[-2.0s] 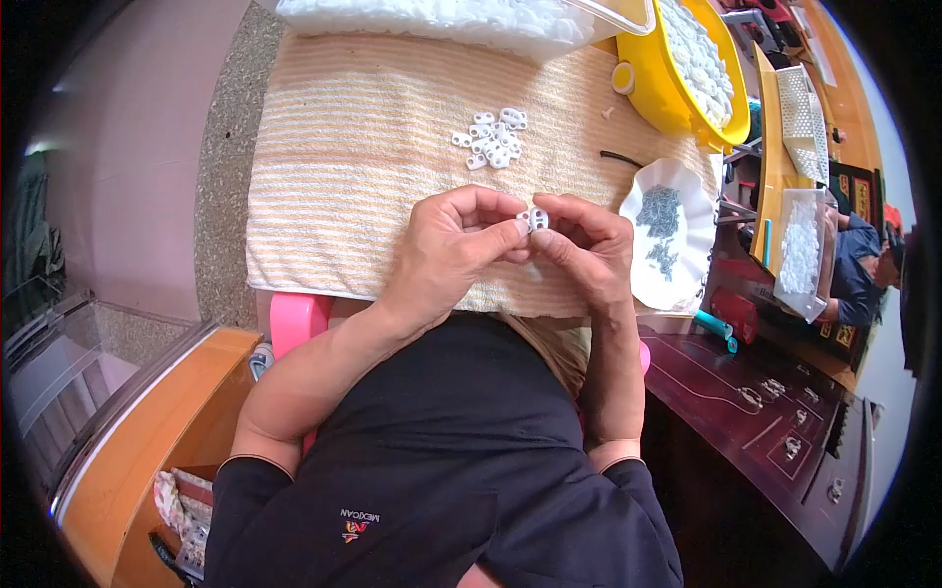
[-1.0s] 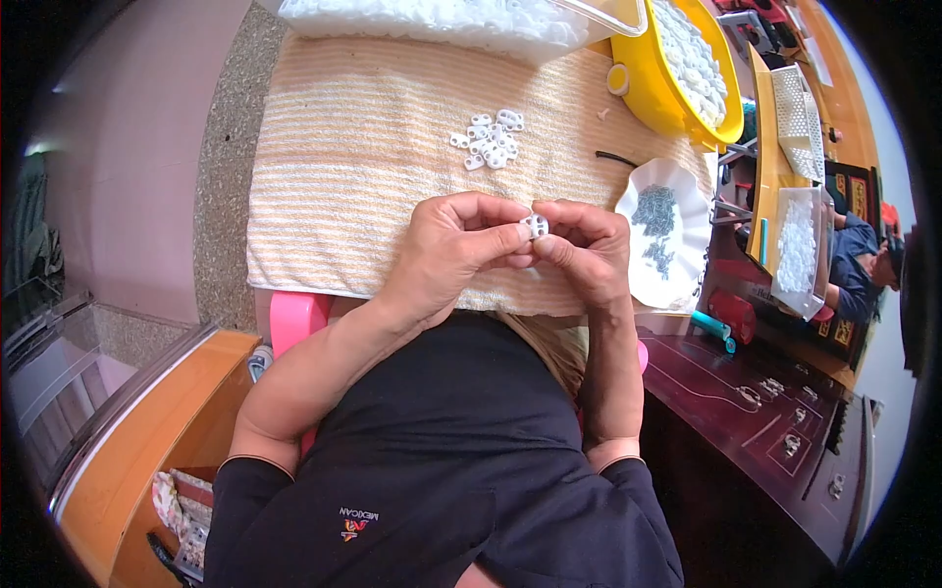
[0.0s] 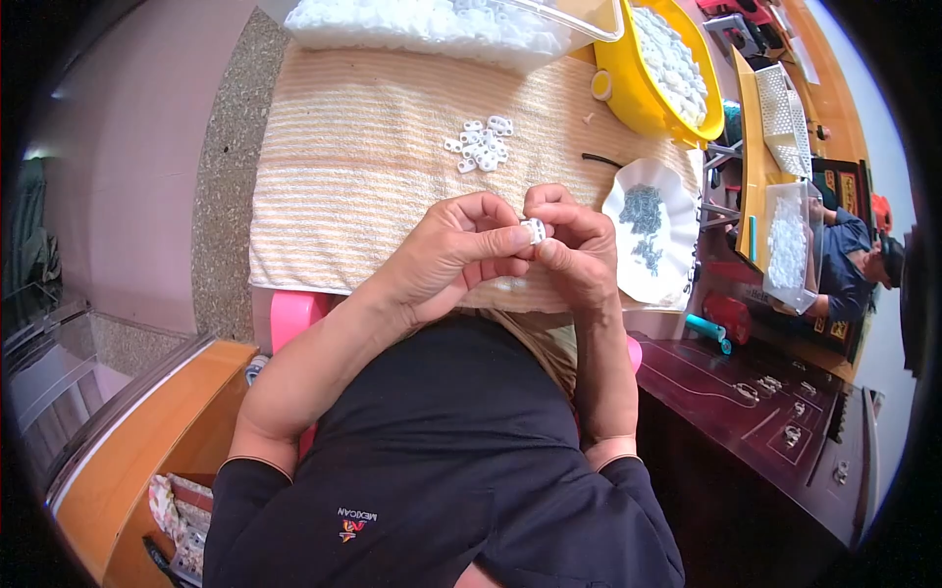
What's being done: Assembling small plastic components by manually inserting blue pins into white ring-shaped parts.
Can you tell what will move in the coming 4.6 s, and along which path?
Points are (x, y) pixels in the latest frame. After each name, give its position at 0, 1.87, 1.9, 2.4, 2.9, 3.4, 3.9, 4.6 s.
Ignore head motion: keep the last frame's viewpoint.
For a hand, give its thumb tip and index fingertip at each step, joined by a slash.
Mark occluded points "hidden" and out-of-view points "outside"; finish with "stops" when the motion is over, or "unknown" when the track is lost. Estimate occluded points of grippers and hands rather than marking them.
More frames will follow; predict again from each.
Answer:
white oval plastic housing: (536, 231) (540, 229) (541, 229) (694, 102) hidden hidden hidden hidden
flat white two-hole insert: hidden hidden hidden hidden hidden (507, 132) (527, 179) (528, 219)
left hand: (520, 230)/(513, 228) (520, 224)/(516, 230) (521, 224)/(516, 229) (527, 227)/(520, 235) (528, 226)/(524, 235) (526, 225)/(524, 232) (513, 206)/(517, 206) (516, 214)/(518, 216)
right hand: (537, 250)/(534, 216) (535, 243)/(535, 221) (536, 243)/(537, 221) (700, 107)/(704, 92) (536, 156)/(532, 140) (517, 137)/(516, 130) (536, 190)/(538, 181) (529, 230)/(530, 219)

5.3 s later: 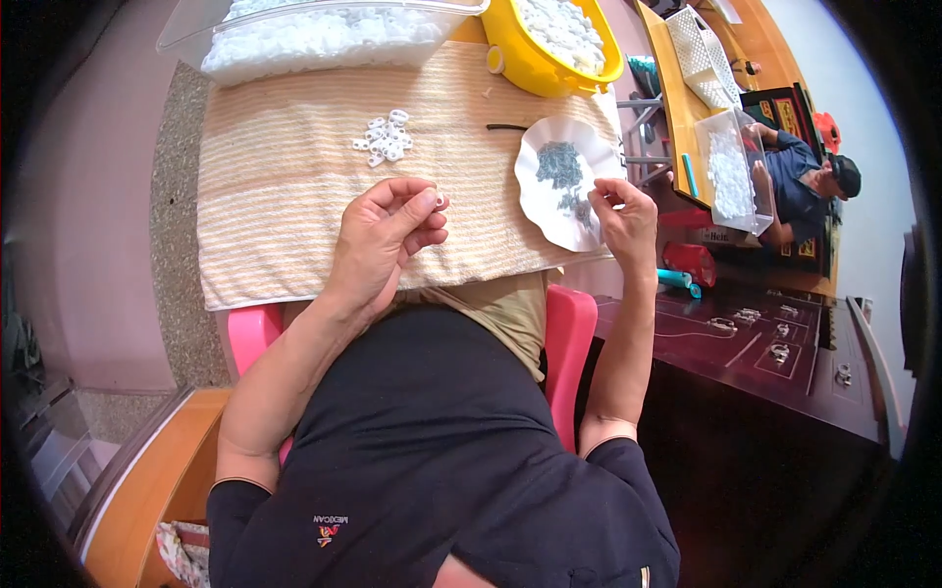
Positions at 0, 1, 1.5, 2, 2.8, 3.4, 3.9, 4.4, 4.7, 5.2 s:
small blue metal pin: hidden hidden hidden hidden (571, 188) (480, 207) (454, 203) stops
left hand: (426, 194)/(430, 191) (433, 202)/(433, 195) (436, 202)/(436, 197) stops
right hand: (596, 192)/(599, 182) (582, 187)/(582, 179) (581, 195)/(578, 184) (579, 197)/(576, 186) (580, 191)/(580, 184) (488, 204)/(483, 199) (462, 201)/(450, 199) (464, 203)/(453, 200) stops

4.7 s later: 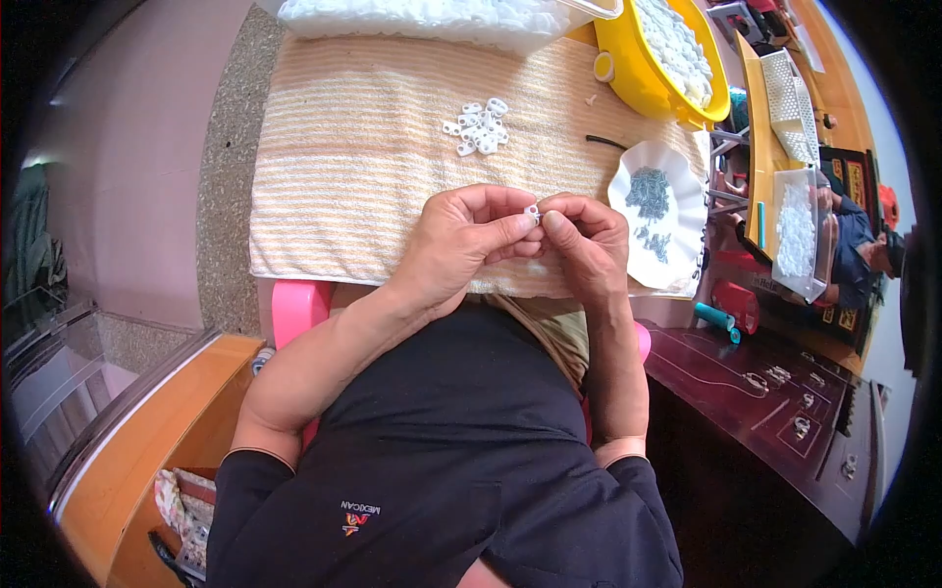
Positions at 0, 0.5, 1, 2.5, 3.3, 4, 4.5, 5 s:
flat white two-hole insert: (531, 213) (531, 215) (529, 214) (524, 202) (523, 196) stops
small blue metal pin: (539, 215) (539, 217) (537, 214) (537, 200) (536, 194) (533, 191) stops
left hand: (527, 215)/(535, 206) (526, 217)/(531, 207) (529, 221)/(531, 207) (519, 206)/(522, 194) (516, 204)/(519, 187) (514, 200)/(515, 186) stops
right hand: (548, 217)/(539, 212) (546, 219)/(538, 217) (543, 218)/(535, 213) (561, 180)/(554, 175) (504, 169)/(510, 155) (534, 171)/(537, 166) (535, 168)/(544, 166) (541, 166)/(550, 163)

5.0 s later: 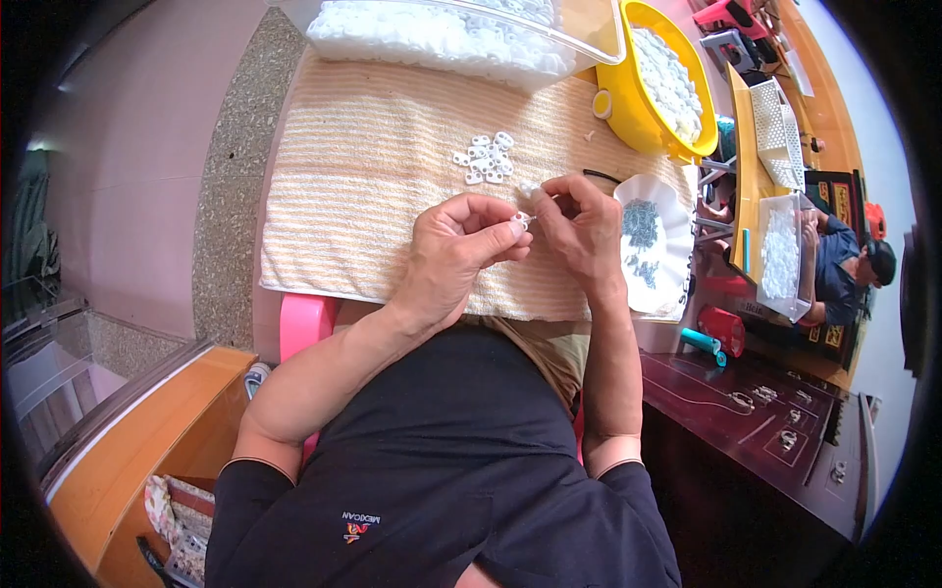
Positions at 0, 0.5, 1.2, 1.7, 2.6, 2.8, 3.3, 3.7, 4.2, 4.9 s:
white oval plastic housing: (528, 188) (521, 187) (522, 183) (529, 186) (538, 213) (539, 214) (538, 218) (538, 220) stops
right hand: (541, 197)/(549, 194) (552, 180)/(556, 168) (534, 190)/(535, 179) (536, 196)/(532, 177) (537, 225)/(537, 198) (537, 225)/(537, 199) (537, 231)/(536, 204) (537, 233)/(535, 205) stops

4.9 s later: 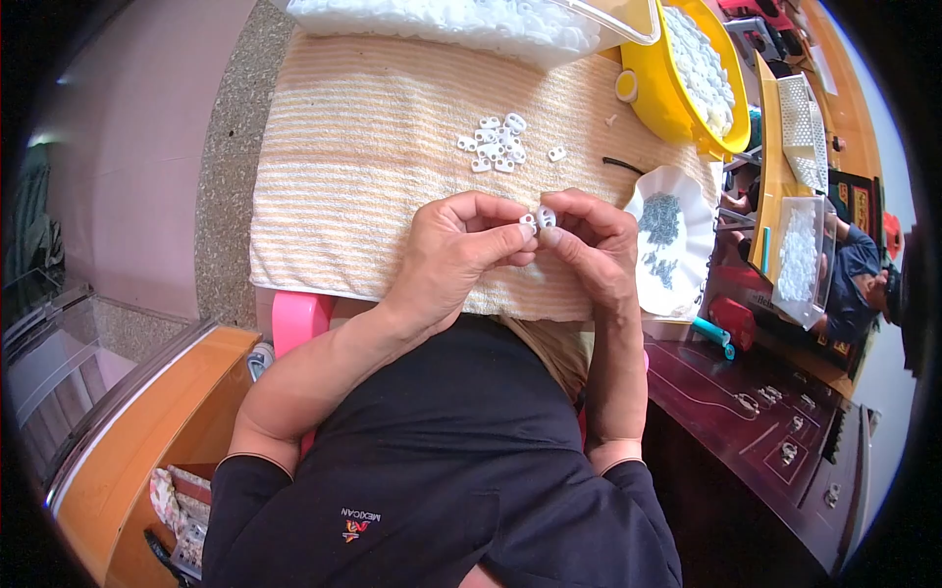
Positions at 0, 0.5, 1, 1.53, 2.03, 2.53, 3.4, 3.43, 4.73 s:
flat white two-hole insert: (528, 223) (531, 224) (533, 224) (537, 223) (540, 228) (541, 238) hidden hidden hidden
white oval plastic housing: (546, 219) (545, 222) (546, 223) (548, 223) (549, 230) (548, 242) (547, 236) (547, 236) hidden
left hand: (525, 226)/(525, 215) (525, 228)/(526, 216) (527, 227)/(530, 217) (529, 227)/(530, 217) (533, 232)/(528, 228) (533, 238)/(529, 240) (534, 232)/(526, 234) (534, 231)/(526, 234) (534, 228)/(535, 230)
right hand: (548, 235)/(545, 202) (546, 239)/(542, 206) (547, 241)/(544, 206) (550, 245)/(547, 208) (554, 255)/(547, 211) (547, 265)/(545, 222) (544, 259)/(540, 219) (543, 259)/(539, 219) (689, 131)/(696, 112)

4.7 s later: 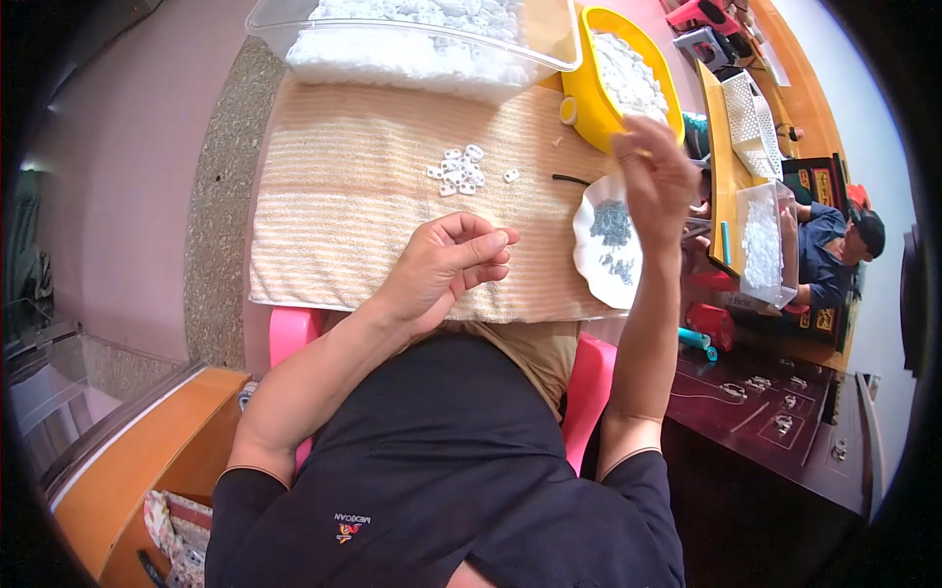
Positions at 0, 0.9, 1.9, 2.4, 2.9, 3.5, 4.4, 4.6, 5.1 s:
flat white two-hole insert: (511, 176) (493, 208) (499, 231) (500, 240) (507, 245) stops
small blue metal pin: hidden hidden hidden hidden hidden (616, 250) (551, 250) (520, 248) (515, 250)
right hand: (620, 139)/(625, 120) (505, 212)/(510, 206) (612, 216)/(618, 206) (637, 248)/(642, 233) (630, 249)/(631, 236) (626, 252)/(625, 244) (558, 251)/(555, 242) (528, 249)/(524, 241) (521, 252)/(518, 245)

